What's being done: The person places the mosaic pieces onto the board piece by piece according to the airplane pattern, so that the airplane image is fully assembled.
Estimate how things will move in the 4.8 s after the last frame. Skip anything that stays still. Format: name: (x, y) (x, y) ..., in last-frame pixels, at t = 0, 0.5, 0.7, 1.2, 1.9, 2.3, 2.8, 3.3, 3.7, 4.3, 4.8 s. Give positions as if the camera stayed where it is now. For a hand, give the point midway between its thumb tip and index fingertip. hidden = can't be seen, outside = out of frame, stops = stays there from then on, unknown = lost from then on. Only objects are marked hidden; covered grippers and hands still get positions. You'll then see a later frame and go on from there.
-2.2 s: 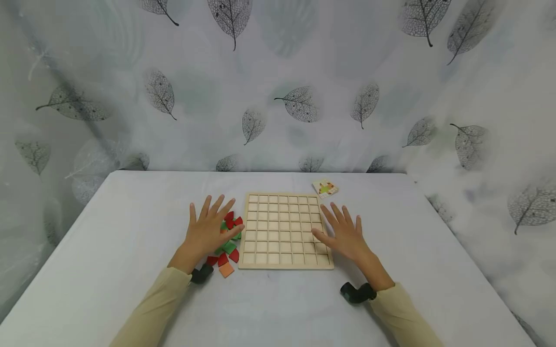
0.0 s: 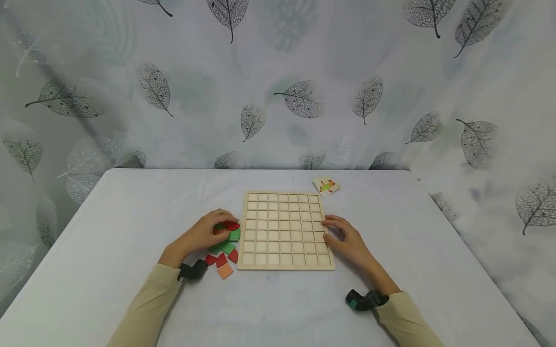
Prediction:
red quarter-circle tile: (233, 227) (232, 227) (232, 226) (232, 222) (237, 222) (244, 222) (257, 219) (271, 222) (279, 224) (289, 226) (298, 228)
left hand: (235, 228) (234, 229) (234, 229) (235, 226) (240, 226) (247, 226) (258, 224) (272, 225) (280, 227) (289, 229) (299, 230)

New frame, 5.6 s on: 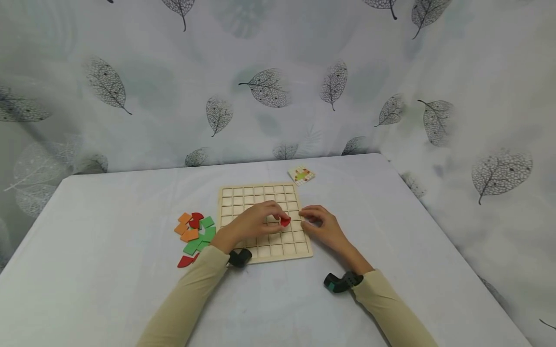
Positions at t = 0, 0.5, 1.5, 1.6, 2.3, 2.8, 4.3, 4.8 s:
red quarter-circle tile: (285, 222) (293, 222) stops
left hand: (288, 224) (297, 225) (297, 229) (298, 228) (299, 228) (296, 228) (273, 219) (258, 221)

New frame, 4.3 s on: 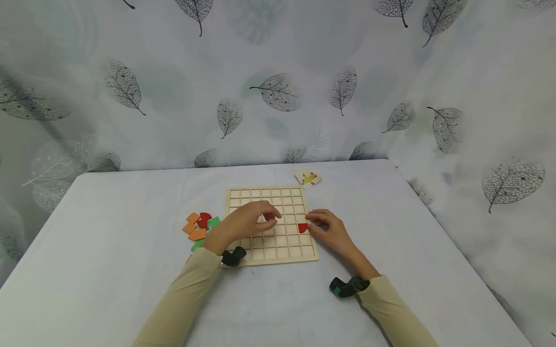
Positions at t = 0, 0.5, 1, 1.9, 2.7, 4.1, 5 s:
orange square tile: (198, 234) (198, 234) (198, 234) (198, 234) (198, 234) (199, 234) (213, 233)
left hand: (280, 221) (266, 222) (254, 225) (229, 225) (208, 230) (202, 235) (216, 236)

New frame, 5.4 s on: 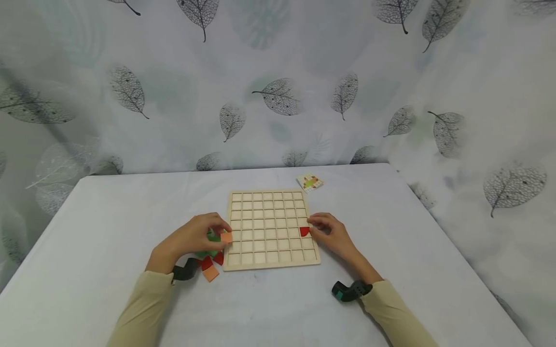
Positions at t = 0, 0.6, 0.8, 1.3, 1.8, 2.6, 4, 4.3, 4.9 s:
orange square tile: (226, 237) (243, 235) (251, 234) (266, 232) (280, 229) (293, 223) (304, 222) stops
left hand: (230, 240) (246, 239) (254, 237) (270, 233) (285, 231) (297, 225) (304, 223) (302, 223) (292, 218)

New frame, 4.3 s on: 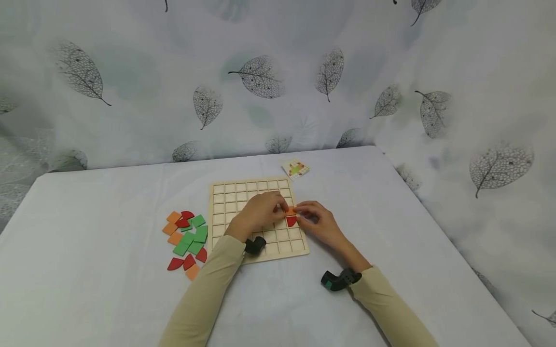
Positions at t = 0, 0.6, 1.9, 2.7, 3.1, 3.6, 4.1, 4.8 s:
left hand: (288, 213) (278, 208) (229, 212) (203, 219) (195, 221) (187, 225) (186, 225) (192, 224)

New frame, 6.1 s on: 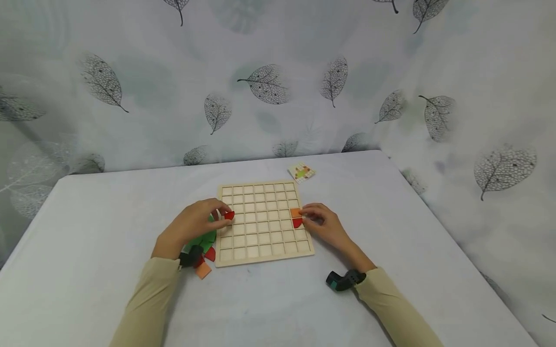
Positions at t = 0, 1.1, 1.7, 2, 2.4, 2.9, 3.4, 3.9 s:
red quarter-circle tile: (229, 216) (255, 209) (272, 208) (278, 209) (284, 206) (289, 202) stops
left hand: (231, 220) (257, 213) (275, 212) (282, 212) (286, 210) (291, 207) stops

